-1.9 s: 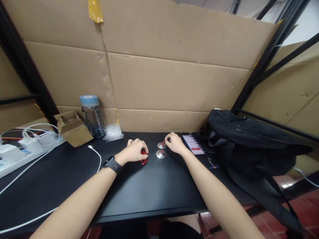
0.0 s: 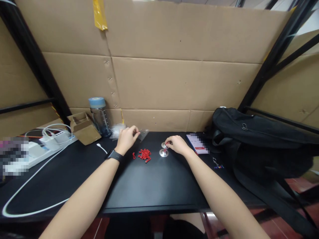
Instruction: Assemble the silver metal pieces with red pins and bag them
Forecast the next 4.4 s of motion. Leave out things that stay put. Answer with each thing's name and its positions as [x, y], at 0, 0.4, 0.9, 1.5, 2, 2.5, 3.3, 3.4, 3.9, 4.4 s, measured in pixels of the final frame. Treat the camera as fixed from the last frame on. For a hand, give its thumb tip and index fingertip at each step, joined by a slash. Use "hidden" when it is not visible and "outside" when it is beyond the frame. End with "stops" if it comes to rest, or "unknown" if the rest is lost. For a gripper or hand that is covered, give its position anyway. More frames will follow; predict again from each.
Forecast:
silver disc with red pin: [164, 153] [164, 153] [157, 155] [159, 155] [157, 141] [156, 137] [159, 138] [162, 137] [161, 143] [163, 147]
silver metal disc: [164, 145] [164, 146] [165, 145] [165, 147] [163, 134] [158, 136] [159, 137] [162, 136] [161, 143] [164, 147]
red pin: [166, 143] [167, 143] [168, 144] [168, 138] [167, 134] [163, 136] [164, 138] [166, 138] [164, 143] [165, 146]
small clear plastic bag: [143, 135] [158, 141] [157, 141] [156, 141] stops
left hand: [138, 133]/[137, 133] [158, 146]/[158, 144] [160, 151]/[159, 153] [160, 151]/[158, 155] [154, 139]/[153, 141] [154, 136]/[154, 139] [153, 141]/[152, 141] [151, 146]/[151, 144] [153, 145]/[153, 143] [156, 153]/[154, 147]
right hand: [168, 145]/[165, 145] [167, 145]/[166, 145] [168, 145]/[167, 146] [169, 145]/[169, 147] [167, 134]/[166, 137] [161, 136]/[160, 138] [157, 141]/[158, 132] [160, 140]/[160, 132] [159, 149]/[156, 142] [161, 154]/[159, 148]

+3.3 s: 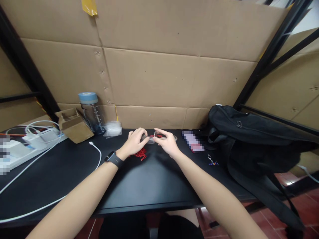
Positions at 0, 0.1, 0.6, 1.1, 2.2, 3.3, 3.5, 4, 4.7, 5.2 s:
silver disc with red pin: [155, 135] [157, 135] [156, 141] [158, 145] [154, 144] [150, 140] [151, 141] stops
silver metal disc: [155, 135] [158, 134] [158, 141] [159, 145] [155, 143] [150, 140] [152, 141] stops
red pin: [159, 136] [162, 135] [159, 140] [161, 144] hidden hidden hidden hidden hidden hidden
left hand: [148, 139]/[148, 139] [146, 144]/[147, 142] [149, 143]/[148, 141] [151, 151]/[149, 145] [149, 149]/[151, 146] [148, 154]/[150, 139] [144, 140]/[148, 138] [147, 141]/[147, 142] stops
right hand: [153, 139]/[154, 129] [155, 138]/[156, 130] [155, 147]/[152, 140] [157, 152]/[154, 146] [155, 147]/[155, 143] [152, 144]/[155, 136] [157, 138]/[155, 136] [156, 140]/[156, 141] [158, 141]/[152, 138] [154, 141]/[151, 141]

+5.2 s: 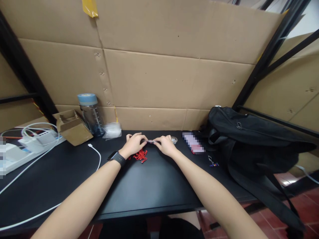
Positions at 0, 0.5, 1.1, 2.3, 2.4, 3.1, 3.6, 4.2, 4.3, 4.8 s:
silver disc with red pin: [154, 142] [154, 143] hidden [131, 132] stops
silver metal disc: [154, 142] [155, 143] hidden [131, 132] stops
small clear plastic bag: [151, 141] [154, 143] [135, 132] [131, 132] stops
silver metal disc: [174, 139] [174, 139] [171, 138] [164, 137] [161, 138] [156, 140] stops
left hand: [146, 142]/[147, 142] [151, 144]/[155, 141] [140, 136]/[141, 133] [152, 146]/[151, 147] [152, 143]/[153, 143] [152, 142]/[149, 142] [152, 139]/[152, 140] stops
right hand: [154, 142]/[152, 142] [156, 140]/[155, 140] [169, 141]/[170, 136] [163, 144]/[163, 137] [160, 144]/[161, 136] [156, 148]/[155, 136] [155, 148]/[154, 135] [153, 149]/[154, 138] [153, 149]/[155, 139] [156, 142]/[155, 144]

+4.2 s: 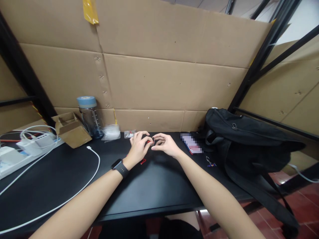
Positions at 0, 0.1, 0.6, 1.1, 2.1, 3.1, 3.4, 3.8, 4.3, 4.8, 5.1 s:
silver metal disc: [154, 141] [153, 141] [154, 143] [156, 149] [157, 155] [155, 158] stops
red pin: [151, 141] [151, 141] [152, 142] [159, 149] [158, 153] [157, 156] stops
small clear plastic bag: hidden hidden hidden hidden [115, 134] [133, 131] [156, 140] stops
left hand: [152, 142]/[152, 143] [152, 142]/[152, 143] [153, 143]/[152, 143] [140, 140]/[141, 141] [116, 139]/[115, 137] [134, 133]/[135, 133] [150, 144]/[153, 141] [143, 149]/[144, 149] [140, 147]/[141, 149] [146, 155]/[145, 154] [146, 167]/[144, 160]
right hand: [152, 150]/[153, 139] [152, 150]/[153, 140] [155, 144]/[154, 145] [161, 148]/[161, 149] [161, 152]/[160, 153] [159, 155]/[158, 155] [158, 154]/[158, 154] [166, 148]/[164, 144] [166, 149]/[163, 143] [167, 151]/[165, 144] [168, 152]/[165, 145]

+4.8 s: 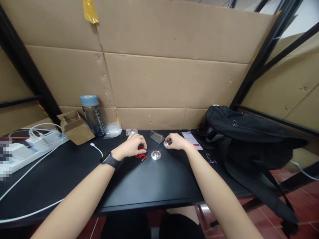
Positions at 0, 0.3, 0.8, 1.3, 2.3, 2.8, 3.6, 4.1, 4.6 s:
silver metal disc: [156, 155] [156, 155] [156, 155] [156, 155] [156, 155] [156, 155] [153, 144] [151, 137] [152, 138]
red pin: [157, 153] [157, 153] [157, 153] [157, 153] [157, 153] [157, 153] [155, 143] [154, 138] hidden
silver metal disc: [166, 143] [167, 142] [168, 142] [151, 135] [152, 136] [155, 141] [149, 142] [150, 137] [151, 138]
red pin: hidden hidden [149, 153] [149, 136] [151, 137] [154, 142] [148, 142] [147, 137] hidden
left hand: [147, 151]/[146, 150] [147, 163]/[145, 157] [150, 151]/[148, 153] [151, 137]/[152, 138] [150, 138]/[151, 138] [155, 145]/[155, 143] [148, 141]/[149, 142] [149, 136]/[151, 137] [151, 138]/[152, 138]
right hand: [168, 148]/[165, 142] [168, 149]/[165, 142] [171, 148]/[166, 142] [152, 142]/[152, 131] [154, 138]/[154, 140] [157, 142]/[157, 142] [157, 144]/[155, 145] [152, 139]/[153, 139] [153, 139]/[151, 133]

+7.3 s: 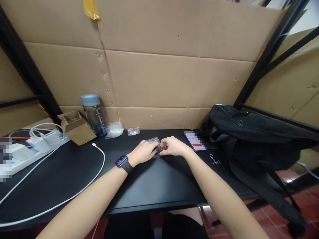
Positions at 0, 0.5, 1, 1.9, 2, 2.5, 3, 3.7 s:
silver metal disc: [161, 147] [158, 145] [156, 142] [156, 141] [156, 140] [158, 140] [157, 145] [155, 138]
small clear plastic bag: [156, 146] [154, 144] [156, 146] [157, 142] [156, 140] [158, 139] [157, 145] [155, 138]
silver metal disc: [160, 147] [157, 145] [155, 142] [156, 141] [156, 140] [157, 140] [156, 145] [155, 138]
left hand: [156, 151]/[159, 148] [155, 152]/[159, 143] [155, 152]/[158, 139] [152, 143]/[151, 143] [151, 141]/[150, 142] [151, 140]/[151, 137] [153, 144]/[154, 144] [149, 139]/[150, 135]
right hand: [161, 155]/[163, 150] [161, 151]/[160, 148] [156, 143]/[158, 140] [161, 145]/[161, 145] [161, 142]/[161, 143] [163, 139]/[165, 141] [162, 145]/[158, 144] [161, 139]/[159, 131]

